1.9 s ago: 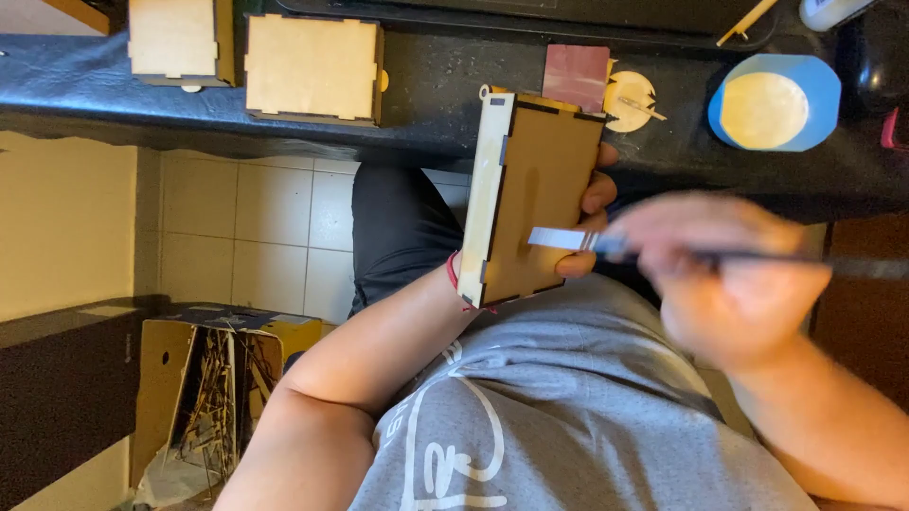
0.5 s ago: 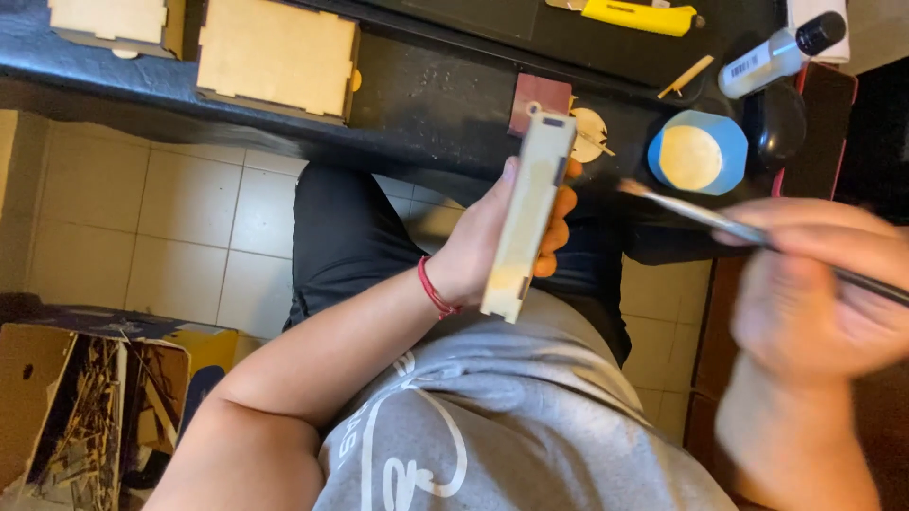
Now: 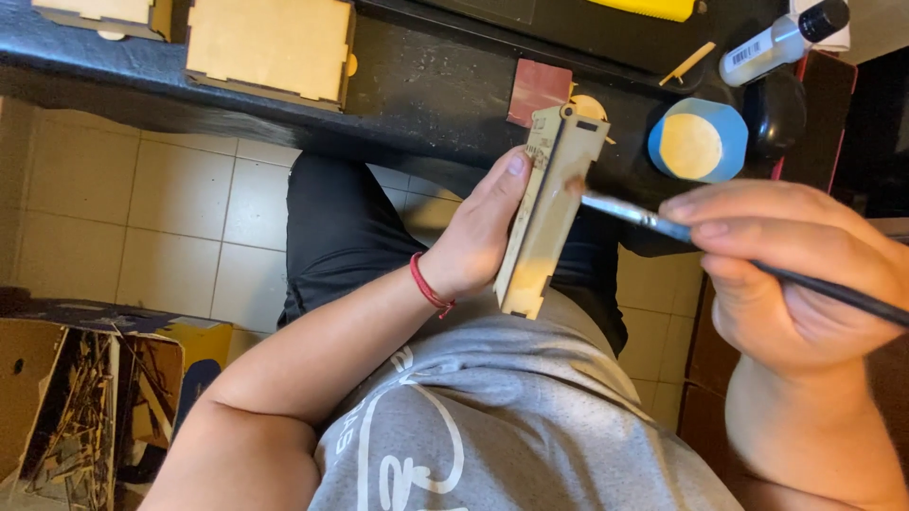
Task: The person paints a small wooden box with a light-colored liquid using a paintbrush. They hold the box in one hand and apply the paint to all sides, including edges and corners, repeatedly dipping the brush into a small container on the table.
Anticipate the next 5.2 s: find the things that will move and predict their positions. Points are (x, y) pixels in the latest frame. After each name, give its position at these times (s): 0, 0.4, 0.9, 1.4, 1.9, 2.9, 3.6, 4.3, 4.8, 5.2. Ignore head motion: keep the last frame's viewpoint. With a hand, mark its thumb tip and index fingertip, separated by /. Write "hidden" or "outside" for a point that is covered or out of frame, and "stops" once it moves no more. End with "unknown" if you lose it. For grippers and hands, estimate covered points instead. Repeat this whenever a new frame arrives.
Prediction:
engraved wooden box: (550, 210) (553, 213) (554, 221) (552, 226) (541, 246) (536, 258) (564, 205) (652, 134) (656, 126) (657, 138)
paintbrush with dark handle: (739, 255) (737, 253) (757, 233) (793, 199) (777, 274) (816, 240) (788, 337) outside outside (888, 355)
left hand: (519, 158)/(570, 173) (521, 160)/(561, 169) (527, 170)/(563, 162) (531, 173)/(567, 178) (533, 183)/(580, 183) (538, 192)/(575, 183) (544, 145)/(579, 144) (621, 57)/(651, 63) (619, 59)/(646, 73) (610, 88)/(645, 82)
right hand: (710, 250)/(705, 231) (723, 251)/(710, 236) (721, 224)/(700, 210) (800, 200)/(783, 189) (735, 266)/(739, 248) (797, 243)/(784, 222) (728, 323)/(734, 307) (827, 353)/(816, 321) (841, 333)/(831, 315) (850, 327)/(838, 317)

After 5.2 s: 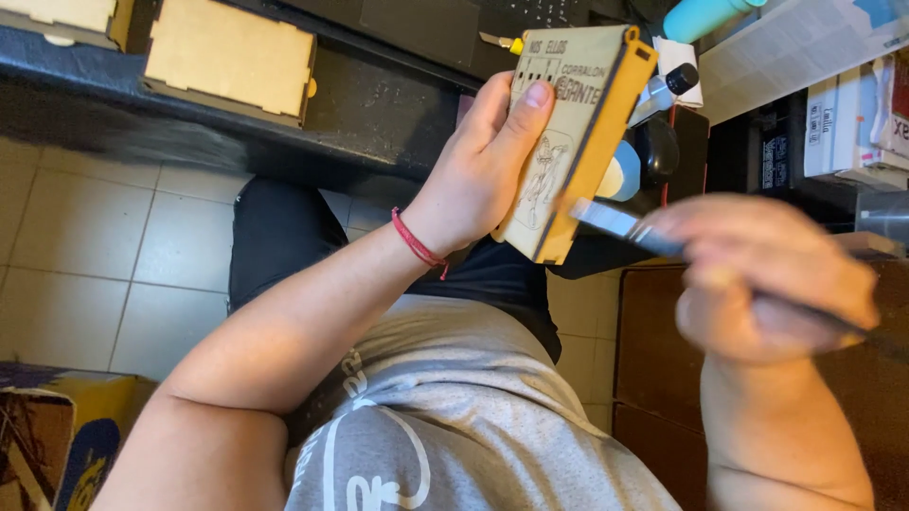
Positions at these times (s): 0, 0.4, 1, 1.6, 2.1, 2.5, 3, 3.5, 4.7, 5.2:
engraved wooden box: (574, 142) (568, 140) (567, 133) (571, 138) (569, 142) (577, 148) (577, 153) (578, 159) (576, 191) (577, 194)
paintbrush with dark handle: (739, 278) (707, 305) (705, 293) (692, 333) (709, 298) (698, 360) (716, 316) (698, 343) (796, 264) (762, 333)
left hand: (538, 99)/(561, 103) (533, 94)/(555, 108) (530, 88)/(556, 108) (536, 91)/(554, 116) (535, 96)/(552, 121) (544, 94)/(564, 126) (546, 103)/(571, 132) (552, 111)/(576, 140) (563, 132)/(584, 159) (566, 133)/(590, 160)
right hand: (714, 263)/(706, 258) (676, 305)/(674, 288) (674, 288)/(667, 274) (661, 326)/(662, 307) (693, 297)/(688, 284) (625, 328)/(628, 314) (705, 317)/(696, 303) (673, 346)/(676, 331) (780, 265)/(793, 246) (698, 298)/(705, 299)

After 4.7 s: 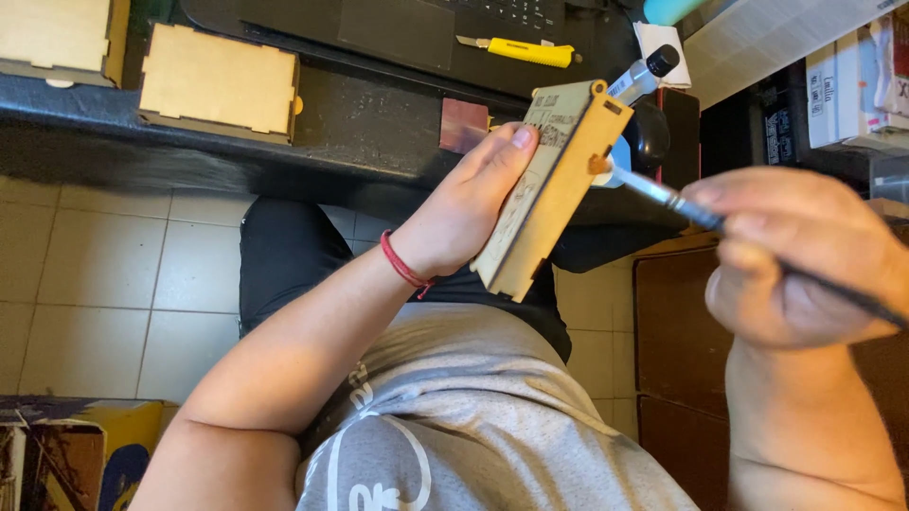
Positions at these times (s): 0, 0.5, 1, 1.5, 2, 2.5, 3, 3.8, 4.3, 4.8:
engraved wooden box: (548, 190) (550, 194) (550, 200) (540, 209) (537, 209) (540, 215) (538, 215) (542, 198) (534, 177) (528, 178)
paintbrush with dark handle: (756, 246) (732, 316) (743, 269) (811, 218) (784, 281) (791, 257) (716, 315) (646, 397) (728, 344) (778, 286)
left hand: (527, 135)/(554, 159) (531, 135)/(561, 159) (531, 139)/(556, 161) (525, 148)/(556, 159) (525, 153)/(551, 168) (528, 163)/(551, 176) (526, 164)/(549, 170) (519, 157)/(530, 156) (505, 152)/(500, 127) (463, 127)/(505, 114)
right hand: (740, 248)/(753, 228) (668, 286)/(674, 286) (706, 237)/(711, 247) (799, 210)/(813, 206) (728, 251)/(748, 249) (737, 226)/(755, 215) (675, 320)/(669, 289) (606, 396)/(602, 379) (698, 363)/(709, 340) (816, 323)/(807, 286)

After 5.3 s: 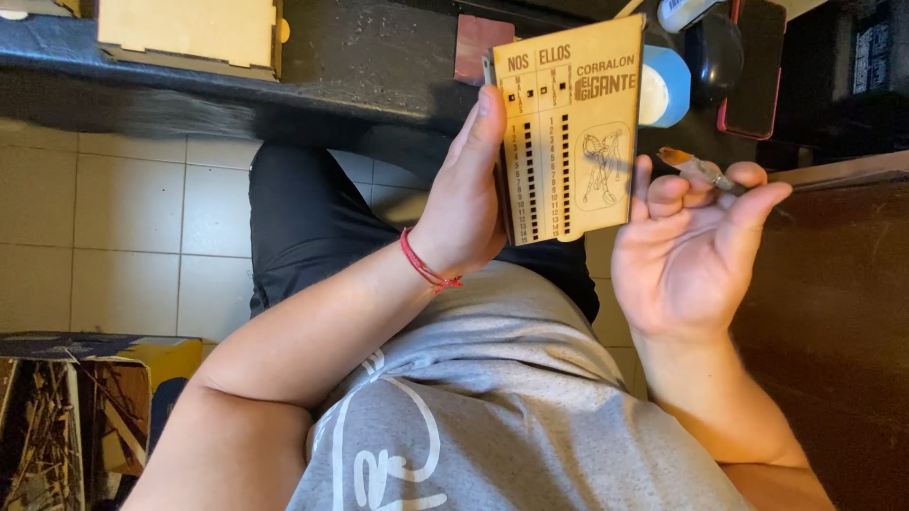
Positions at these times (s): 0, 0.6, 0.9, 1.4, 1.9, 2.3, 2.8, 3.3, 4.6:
engraved wooden box: (565, 133) (545, 121) (544, 124) (545, 123) (573, 126) (563, 138) (575, 207) (527, 273) (543, 265)
paintbrush with dark handle: (736, 187) (730, 234) (729, 266) (649, 272) (661, 254) (655, 255) (831, 305) (717, 295) (677, 279)
left hand: (487, 98)/(547, 75) (459, 92)/(540, 66) (456, 96)/(532, 74) (455, 121)/(506, 55) (496, 114)/(514, 40) (527, 157)/(510, 61) (512, 201)/(530, 120) (493, 292)/(547, 82) (518, 288)/(567, 57)
right hand: (775, 193)/(744, 180) (798, 251)/(756, 226) (768, 285)/(734, 262) (670, 281)/(635, 269) (676, 260)/(643, 243) (673, 263)/(639, 248) (888, 335)/(839, 299) (739, 368)/(732, 290) (684, 298)/(687, 244)

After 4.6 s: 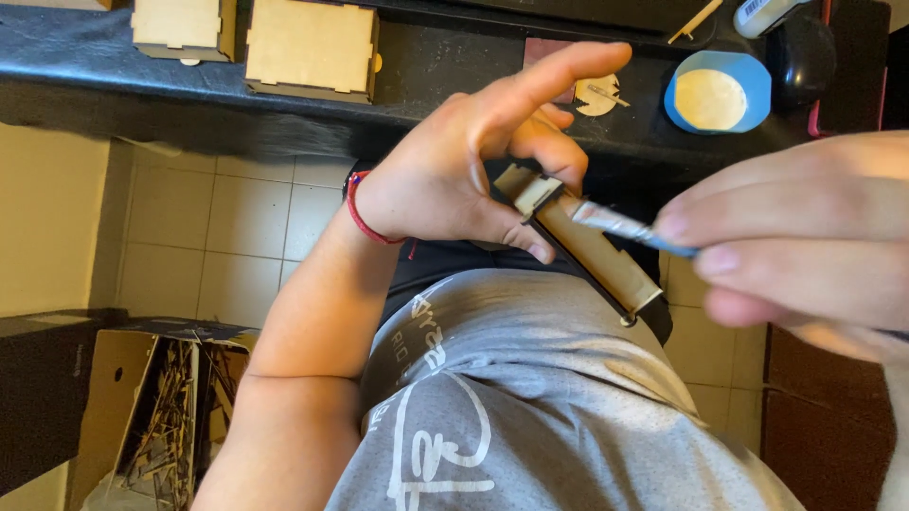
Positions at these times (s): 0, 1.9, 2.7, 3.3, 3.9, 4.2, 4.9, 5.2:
engraved wooden box: (579, 244) (558, 237) (557, 270) (555, 270) (571, 280) (573, 269) (561, 279) (560, 286)
paintbrush with dark handle: (724, 261) (714, 320) (757, 341) (764, 332) (739, 191) (749, 195) (782, 276) (805, 297)
left hand: (556, 268)/(601, 48) (528, 257)/(595, 87) (539, 298)/(626, 114) (541, 303)/(622, 110) (543, 303)/(647, 117) (547, 287)/(641, 103) (538, 300)/(637, 114) (532, 308)/(647, 122)
right hand: (734, 283)/(733, 224) (712, 371)/(701, 316) (770, 401)/(727, 338) (728, 360)/(717, 319) (752, 182)/(747, 175) (767, 165)/(766, 173) (828, 323)/(825, 280) (876, 351)/(826, 301)

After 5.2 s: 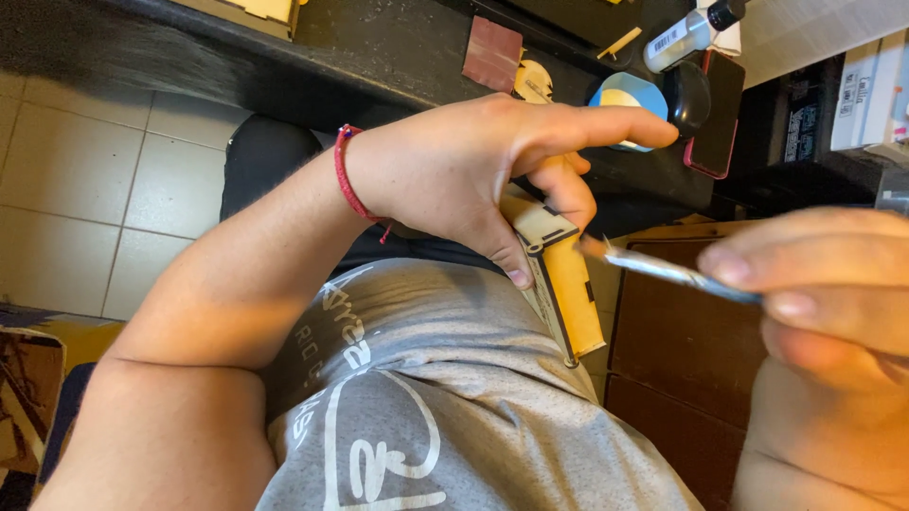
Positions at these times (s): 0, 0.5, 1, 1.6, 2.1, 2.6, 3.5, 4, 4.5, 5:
engraved wooden box: (555, 278) (545, 273) (543, 275) (542, 262) (541, 260) (542, 253) (539, 263) (546, 269) (550, 267) (507, 173)
paintbrush with dark handle: (760, 298) (726, 306) (723, 268) (711, 283) (712, 290) (704, 303) (697, 314) (723, 307) (747, 299) (824, 277)
left hand: (518, 299)/(663, 131) (510, 292)/(659, 132) (512, 286)/(650, 136) (520, 272)/(653, 132) (519, 275)/(655, 137) (523, 266)/(644, 125) (514, 276)/(646, 142) (515, 286)/(650, 137) (523, 279)/(649, 143) (563, 148)/(665, 163)
right hand: (805, 342)/(783, 302) (755, 352)/(730, 309) (766, 284)/(733, 263) (737, 295)/(707, 275) (688, 303)/(673, 289) (700, 316)/(681, 296) (681, 348)/(659, 313) (715, 347)/(714, 300) (773, 353)/(767, 306) (878, 295)/(846, 283)

